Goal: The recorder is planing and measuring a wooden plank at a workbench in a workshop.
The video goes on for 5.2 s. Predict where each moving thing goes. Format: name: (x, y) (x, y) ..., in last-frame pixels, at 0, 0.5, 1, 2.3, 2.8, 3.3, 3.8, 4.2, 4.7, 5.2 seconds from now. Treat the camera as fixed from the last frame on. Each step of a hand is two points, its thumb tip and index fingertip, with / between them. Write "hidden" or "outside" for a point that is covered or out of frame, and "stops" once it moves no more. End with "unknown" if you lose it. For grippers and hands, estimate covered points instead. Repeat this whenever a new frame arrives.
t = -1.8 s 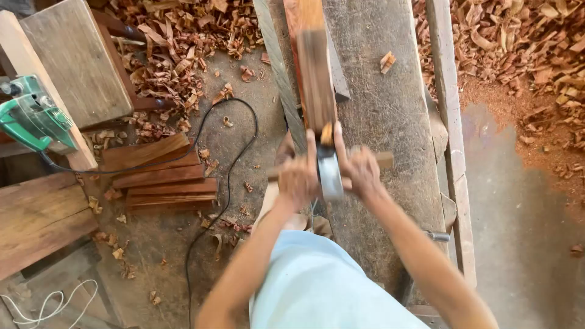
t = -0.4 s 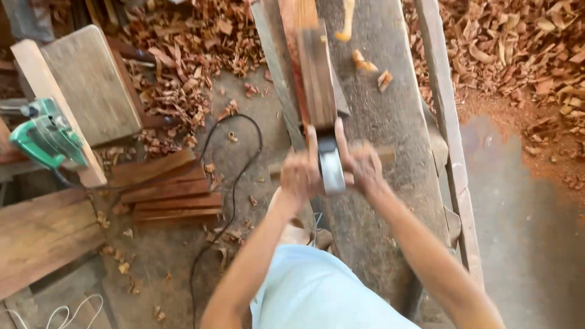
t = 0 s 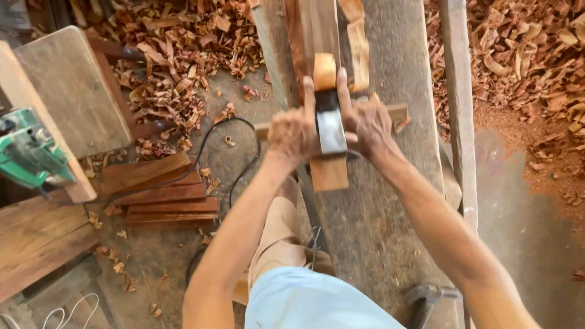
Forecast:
wooden hand plane with crossbar handle: (325, 78) outside (326, 122) (321, 86) (331, 128) outside (307, 30) (319, 168) (314, 15) outside
left hand: (351, 138)/(301, 77) outside (352, 181)/(306, 127) (344, 116)/(313, 77) (354, 183)/(327, 136) (337, 15)/outside (335, 88)/(311, 52) (332, 209)/(317, 181) (336, 43)/outside outside
right hand: (341, 123)/(348, 69) outside (345, 165)/(347, 119) (334, 106)/(333, 86) (346, 163)/(339, 136) (319, 10)/outside (316, 73)/(318, 45) (337, 205)/(328, 181) (318, 32)/outside outside

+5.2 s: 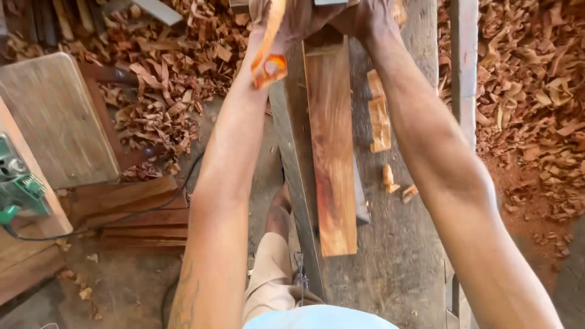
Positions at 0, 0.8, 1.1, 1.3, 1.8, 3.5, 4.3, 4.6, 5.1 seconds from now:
wooden hand plane with crossbar handle: (325, 16) (319, 212) (314, 83) outside (314, 120) (318, 127) (326, 66) (327, 8) (325, 110)
left hand: (345, 55)/(317, 11) (335, 264)/(316, 223) (335, 117)/(307, 67) (343, 25)/outside (333, 171)/(313, 129) (334, 144)/(311, 120) (337, 111)/(315, 81) (350, 29)/outside (348, 124)/(320, 94)
right hand: (321, 29)/(331, 11) (330, 245)/(326, 221) (312, 105)/(320, 76) (318, 13)/outside (321, 158)/(323, 135) (326, 165)/(323, 136) (327, 99)/(333, 75) (325, 21)/(337, 5) (323, 128)/(329, 103)

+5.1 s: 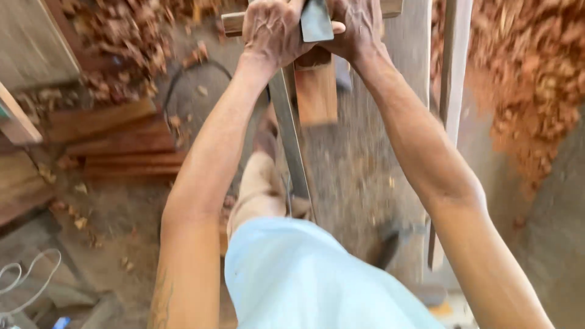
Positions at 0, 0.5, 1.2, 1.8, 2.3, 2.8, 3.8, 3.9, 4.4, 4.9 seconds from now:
wooden hand plane with crossbar handle: (314, 23) (312, 108) outside (321, 155) outside outside outside outside (410, 45) (406, 219)
reddish wooden plank: (316, 93) (316, 93) (316, 93) (316, 93) (316, 93) (316, 93) (316, 93) (316, 93) (316, 93) (302, 31)
left hand: (341, 33)/outside (307, 151)/(307, 123) outside (316, 189)/(318, 164) outside unknown
right hand: (313, 52)/(318, 16) (324, 154)/(320, 122) outside (333, 189)/(326, 161) outside (318, 27)/(322, 2) (324, 2)/outside outside (366, 109)/(392, 75) (357, 220)/(383, 213)

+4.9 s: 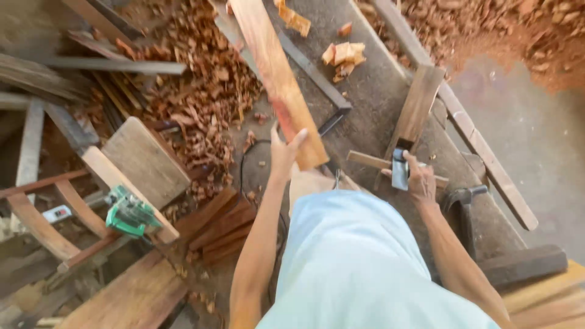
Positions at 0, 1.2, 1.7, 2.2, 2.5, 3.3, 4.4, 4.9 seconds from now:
wooden hand plane with crossbar handle: (409, 137) (375, 127) (375, 127) (375, 127) (375, 127) (375, 127) (375, 127) (363, 129)
reddish wooden plank: (277, 78) (153, 74) (159, 79) (148, 76) (143, 68) (185, 31) (119, 99) (131, 95)
metal try square with black handle: (315, 80) (320, 88) (248, 8) (197, 88) (204, 78) (296, 22) (295, 56) (295, 56)
left hand: (306, 135)/(278, 121) (241, 85)/(219, 78) (242, 90)/(218, 84) (246, 93)/(225, 88) (248, 94)/(225, 89) (239, 96)/(209, 86) (245, 86)/(220, 81) (252, 65)/(231, 62)
right hand: (387, 174)/(406, 156) (327, 98)/(336, 92) outside/(295, 0) (251, 54)/(244, 57) (254, 44)/(251, 45) (314, 44)/(317, 42) (358, 132)/(357, 117) (393, 159)/(378, 135)

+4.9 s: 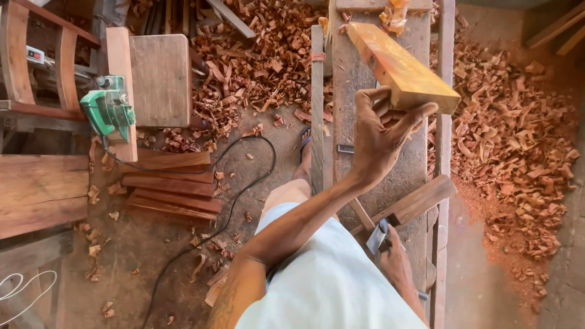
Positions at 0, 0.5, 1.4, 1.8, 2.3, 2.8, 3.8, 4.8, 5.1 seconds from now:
wooden hand plane with crossbar handle: (405, 212) (443, 217) (378, 81) (375, 134) (397, 38) (400, 4) (403, 59) (381, 92) (367, 149)
reddish wooden plank: (395, 66) (369, 104) (361, 103) stops
left hand: (427, 112)/(395, 93) (358, 197)/(346, 163) unknown
right hand: (387, 249)/(392, 222) (391, 243)/(416, 234) (357, 114)/(366, 92) (357, 182)/(361, 161) (373, 76)/(378, 57) (376, 40)/(383, 26) (372, 112)/(380, 84) (361, 124)/(366, 102) (357, 201)/(355, 176)

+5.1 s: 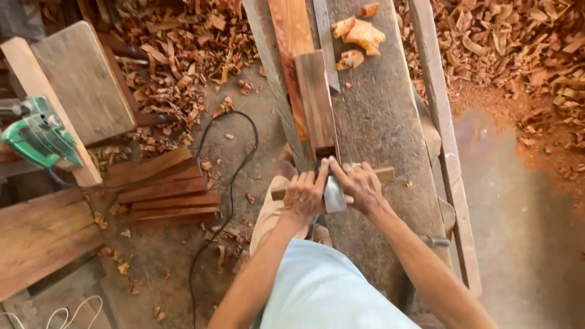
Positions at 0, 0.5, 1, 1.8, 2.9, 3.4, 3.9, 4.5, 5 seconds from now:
wooden hand plane with crossbar handle: (324, 142) outside outside outside (308, 10) (313, 121) outside outside (421, 160)
reddish wooden plank: (292, 38) (292, 38) (292, 38) (292, 38) (292, 38) (292, 38) (292, 38) (292, 38) (318, 12)
left hand: (340, 184)/(322, 150) outside outside (325, 18)/outside (329, 8)/outside (336, 173)/(312, 138) outside (317, 9)/outside (337, 121)/(302, 97)
right hand: (344, 178)/(333, 149) outside outside (307, 11)/outside (302, 30)/(305, 7) (330, 162)/(322, 136) outside (348, 36)/(360, 3) (384, 186)/(410, 178)

